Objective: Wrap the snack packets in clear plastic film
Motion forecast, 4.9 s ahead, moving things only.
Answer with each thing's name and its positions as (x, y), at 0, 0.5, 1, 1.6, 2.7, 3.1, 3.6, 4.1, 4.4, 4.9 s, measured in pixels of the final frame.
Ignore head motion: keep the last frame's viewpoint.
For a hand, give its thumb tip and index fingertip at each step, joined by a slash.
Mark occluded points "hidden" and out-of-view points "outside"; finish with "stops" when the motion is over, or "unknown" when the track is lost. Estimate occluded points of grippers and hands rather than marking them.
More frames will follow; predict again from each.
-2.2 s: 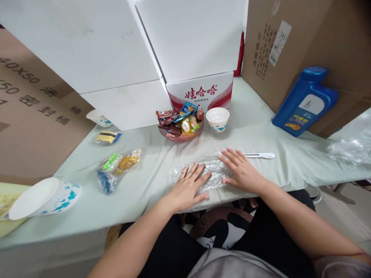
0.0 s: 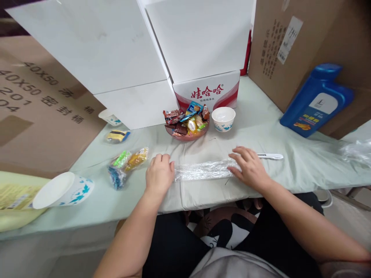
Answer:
clear plastic film sheet: (204, 171) (210, 168) (229, 198) (214, 171) (224, 175) (230, 176) (223, 148) hidden hidden hidden
clear plastic film sheet: (121, 161) (121, 161) (121, 161) (121, 161) (121, 161) (121, 161) (121, 161) (121, 161) (121, 161) (131, 148)
green-edged cracker packet: (122, 159) (122, 159) (122, 159) (122, 159) (122, 159) (122, 159) (122, 159) (122, 159) (122, 159) (130, 147)
yellow snack packet: (137, 159) (137, 159) (137, 159) (137, 159) (137, 159) (137, 159) (137, 159) (137, 159) (142, 158) (151, 156)
clear plastic film sheet: (139, 158) (139, 158) (139, 158) (139, 158) (139, 158) (139, 158) (139, 158) (139, 158) (144, 156) (153, 154)
left hand: (175, 164)/(173, 162) (189, 168)/(187, 157) (228, 204)/(231, 206) (209, 170)/(203, 158) (212, 181)/(223, 180) (220, 188)/(224, 185) (210, 177)/(216, 176) (208, 175)/(210, 174) (152, 152)/(143, 145) (129, 151)/(126, 144)
right hand: (227, 169)/(227, 157) (236, 175)/(231, 169) (234, 191)/(224, 191) (222, 190)/(215, 185) (226, 167)/(230, 168) (234, 162)/(234, 159) (227, 143)/(221, 141) (213, 118)/(218, 118) (232, 136)/(233, 134) (250, 154)/(251, 150)

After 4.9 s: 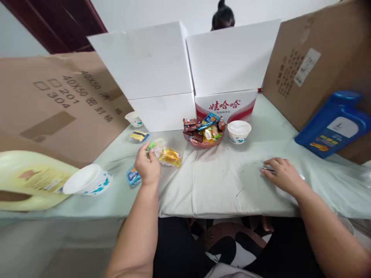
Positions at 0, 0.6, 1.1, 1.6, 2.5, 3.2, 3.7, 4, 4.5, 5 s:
clear plastic film sheet: (155, 148) (228, 182) (224, 179) (230, 176) (233, 182) (230, 191) (231, 185) (229, 182) (223, 181) (227, 179)
green-edged cracker packet: (154, 148) (225, 179) (223, 178) (230, 175) (231, 176) (227, 177) (238, 155) (211, 116) (214, 118) (214, 118)
yellow snack packet: (170, 158) (213, 156) (179, 161) (173, 166) stops
clear plastic film sheet: (172, 157) (212, 155) (178, 160) (171, 167) stops
white utility knife: (282, 171) (262, 174) (253, 182) (270, 188) (293, 177) stops
left hand: (153, 151)/(151, 144) (210, 168)/(210, 159) (188, 161)/(179, 160) (229, 190)/(226, 185) (224, 195)/(227, 198) (220, 188)/(225, 174) (220, 192)/(218, 174) (220, 192)/(217, 174) (204, 174)/(202, 166) (201, 202)/(202, 199)
right hand: (264, 169)/(265, 165) (254, 172)/(250, 168) (243, 181)/(240, 178) (234, 184)/(230, 180) (249, 192)/(247, 188) (237, 186)/(232, 174) (243, 160)/(242, 150) (213, 118)/(219, 115) (229, 173)/(226, 171) (262, 210)/(253, 201)

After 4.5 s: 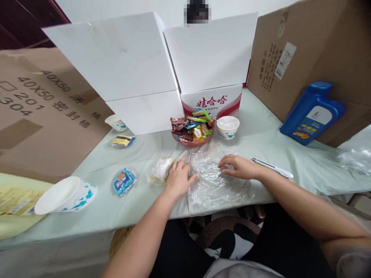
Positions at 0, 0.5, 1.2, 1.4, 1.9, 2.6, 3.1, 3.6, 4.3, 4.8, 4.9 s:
clear plastic film sheet: (216, 178) (220, 176) (218, 168) (216, 169) (217, 167) (218, 164) (219, 165) (217, 171) (218, 170) (226, 180) (235, 193)
left hand: (197, 173)/(194, 165) (196, 201)/(196, 199) (196, 166)/(187, 156) (191, 165)/(184, 157) (188, 165)/(186, 156) (197, 185)/(199, 184) (189, 183)/(192, 185) (188, 167)/(189, 167) (218, 192)/(216, 170) (235, 203)/(233, 195) (233, 203)/(235, 203)
right hand: (221, 169)/(219, 167) (255, 201)/(246, 194) (245, 161)/(242, 156) (245, 161)/(243, 154) (243, 157)/(243, 152) (242, 177)/(239, 173) (251, 172)/(246, 174) (245, 164)/(243, 164) (232, 190)/(227, 167) (241, 197)/(233, 192) (244, 186)/(231, 186)

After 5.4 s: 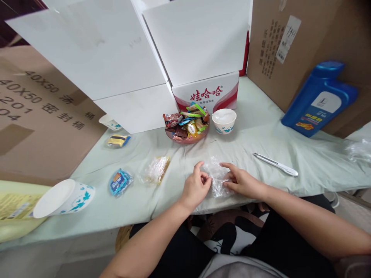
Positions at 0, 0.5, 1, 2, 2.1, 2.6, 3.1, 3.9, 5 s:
clear plastic film sheet: (216, 177) (219, 180) (218, 182) (221, 167) (217, 167) (202, 140) hidden hidden hidden
yellow snack packet: (158, 168) (158, 168) (158, 168) (158, 168) (158, 168) (158, 168) (158, 168) (164, 163) (214, 163)
clear plastic film sheet: (156, 170) (156, 170) (156, 170) (156, 170) (156, 170) (156, 170) (156, 170) (163, 164) (213, 162)
white utility knife: (276, 164) (276, 164) (276, 164) (276, 164) (276, 164) (276, 164) (276, 164) (276, 164) (257, 154)
left hand: (209, 178)/(204, 163) (216, 182)/(216, 175) (215, 182)/(218, 169) (214, 181)/(216, 167) (213, 179)/(214, 166) (195, 144)/(201, 143) (235, 122)/(230, 121) (165, 168)/(162, 160) (209, 171)/(205, 159)
right hand: (224, 184)/(219, 165) (225, 184)/(220, 165) (227, 197)/(223, 194) (227, 160)/(227, 158) (225, 164)/(221, 162) (223, 165)/(222, 167) (222, 167)/(222, 168) (228, 171)/(226, 166) (243, 153)/(241, 152)

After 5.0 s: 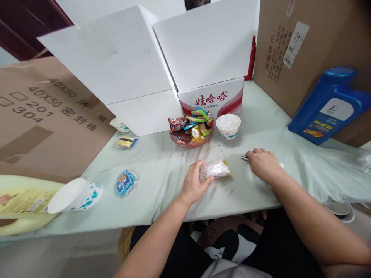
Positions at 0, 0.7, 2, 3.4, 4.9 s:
yellow snack packet: (216, 169) (214, 158) (212, 175) (193, 131) (193, 131)
clear plastic film sheet: (215, 168) (216, 158) (219, 192) (216, 180) (207, 176)
left hand: (211, 176)/(207, 164) (183, 161)/(184, 159) (207, 181)/(211, 170) (213, 227)/(211, 209) (173, 170)/(169, 166)
right hand: (247, 159)/(244, 158) (248, 149)/(247, 150) (226, 229)/(224, 226) (232, 184)/(226, 172) (236, 157)/(235, 152)

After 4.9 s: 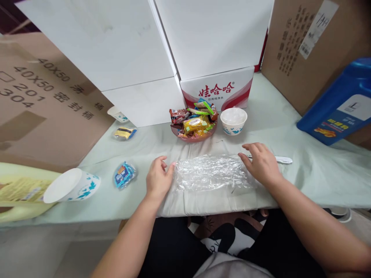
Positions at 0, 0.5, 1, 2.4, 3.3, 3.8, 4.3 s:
clear plastic film sheet: (210, 173) (210, 174) (210, 173) (216, 173) (218, 183) (217, 181) (220, 185)
left hand: (174, 164)/(170, 160) (202, 196)/(200, 170) (179, 190)/(182, 193) (205, 195)/(205, 173) (215, 181)/(214, 174) (208, 175)/(207, 166) (214, 179)/(220, 170)
right hand: (241, 154)/(240, 149) (224, 193)/(221, 162) (241, 185)/(242, 189) (234, 195)/(229, 168) (229, 182)/(221, 172) (226, 187)/(221, 166) (231, 197)/(225, 191)

